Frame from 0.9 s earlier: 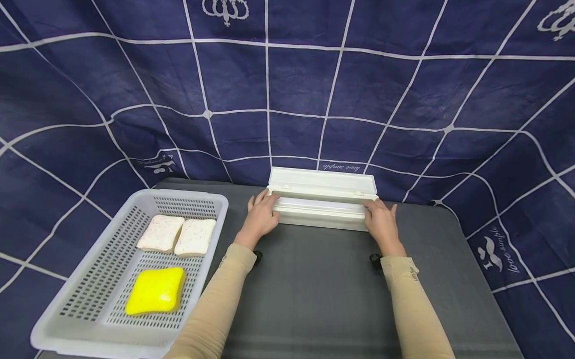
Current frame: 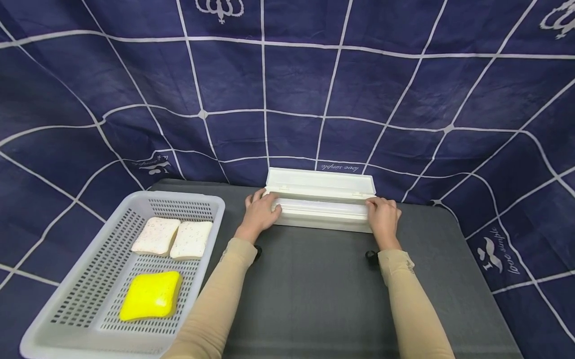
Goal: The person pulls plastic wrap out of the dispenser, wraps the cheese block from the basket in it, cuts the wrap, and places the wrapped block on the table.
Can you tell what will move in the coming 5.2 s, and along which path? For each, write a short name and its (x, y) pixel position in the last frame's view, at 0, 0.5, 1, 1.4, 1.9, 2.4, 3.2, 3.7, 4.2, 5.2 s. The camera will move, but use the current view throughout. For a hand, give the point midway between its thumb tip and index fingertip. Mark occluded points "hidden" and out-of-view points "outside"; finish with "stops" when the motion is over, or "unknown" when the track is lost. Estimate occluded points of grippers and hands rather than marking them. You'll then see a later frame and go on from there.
clear plastic wrap sheet: hidden (321, 205) (324, 202) (325, 199) (327, 190) (329, 184) (336, 171) (339, 170) (344, 189) (328, 275)
left hand: (275, 201) (274, 199) (274, 192) (272, 181) (270, 166) (267, 150) (261, 125) (256, 120) (254, 148) (250, 325)
right hand: (368, 202) (368, 202) (372, 197) (380, 189) (390, 177) (403, 162) (433, 137) (450, 132) (464, 160) (412, 320)

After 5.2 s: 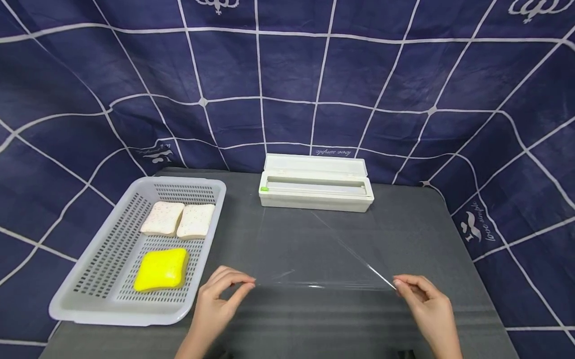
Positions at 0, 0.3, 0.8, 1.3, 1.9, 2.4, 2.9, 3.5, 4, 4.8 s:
yellow cheese block: (162, 269) (162, 269) (162, 269) (162, 269) (162, 269) (162, 269) (162, 269) (162, 269) (162, 267) (154, 249)
left hand: (251, 287) (252, 297) (256, 305) (256, 303) (251, 303) (247, 295) (166, 256) (146, 253) (148, 269) (140, 250)
right hand: (396, 282) (380, 295) (371, 300) (368, 298) (370, 303) stops

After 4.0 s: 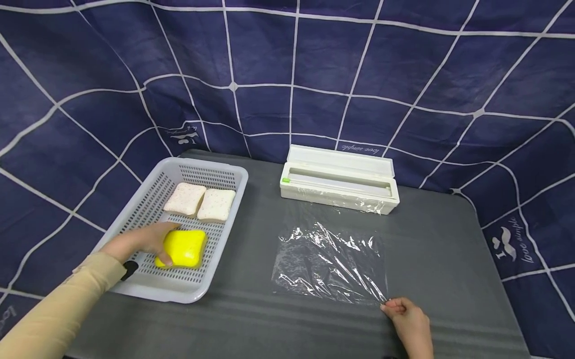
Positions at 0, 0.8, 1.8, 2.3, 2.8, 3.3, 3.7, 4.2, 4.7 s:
yellow cheese block: (181, 248) (175, 231) (271, 219) (325, 239) (334, 249) stops
left hand: (168, 248) (162, 231) (254, 221) (316, 238) (326, 248) (326, 252) (322, 248) (291, 276) (273, 296)

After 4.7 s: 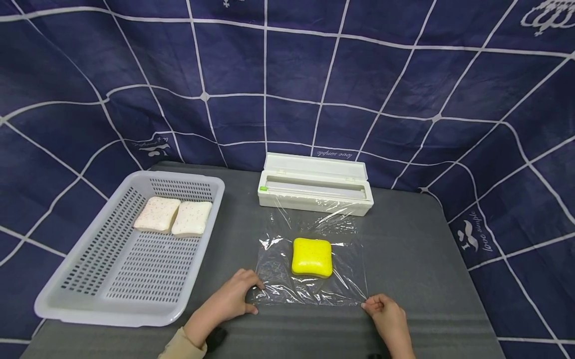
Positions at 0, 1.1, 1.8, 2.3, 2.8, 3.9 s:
left hand: (255, 306) (252, 280) (257, 258) (260, 259) (261, 261) (288, 270)
right hand: (365, 311) (369, 295) (369, 272) (361, 269) (358, 271) (335, 276)

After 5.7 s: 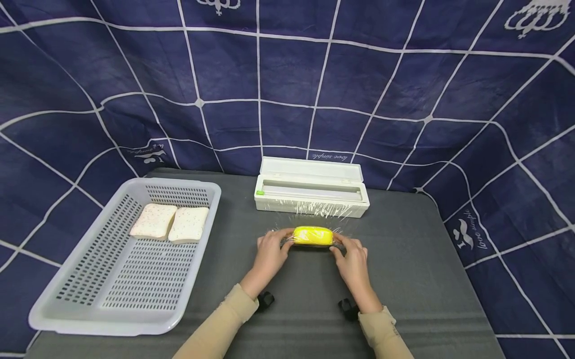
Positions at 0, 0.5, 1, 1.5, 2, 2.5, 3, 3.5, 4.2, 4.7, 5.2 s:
yellow cheese block: (313, 237) (312, 233) (311, 231) (312, 229) (311, 226) (311, 222) stops
clear plastic wrap sheet: (313, 229) (312, 227) (311, 226) (312, 225) (311, 222) (311, 220) stops
left hand: (291, 238) (290, 229) (290, 225) (289, 227) (289, 224) (289, 222) (289, 222) (258, 201) (262, 196) stops
right hand: (331, 243) (332, 234) (331, 230) (330, 230) (328, 227) (324, 227) (323, 225) (315, 213) (269, 198) (258, 195) (260, 196)

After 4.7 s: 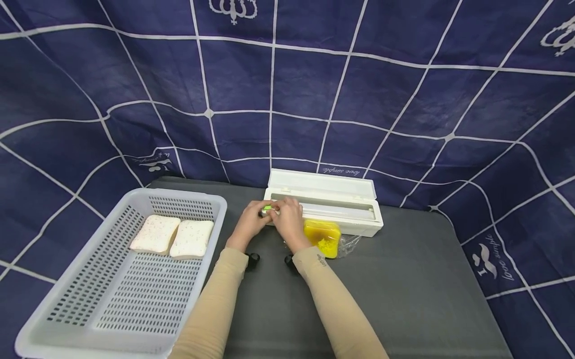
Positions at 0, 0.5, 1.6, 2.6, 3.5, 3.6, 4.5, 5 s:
green slide cutter: (268, 208) (270, 209) (294, 212) (353, 218) (378, 220) stops
left hand: (269, 210) (271, 212) (272, 214) (272, 214) (272, 212) (271, 213) (277, 228) (276, 229)
right hand: (266, 209) (268, 210) (295, 214) (353, 221) (405, 231) (402, 232) (371, 227) (368, 233)

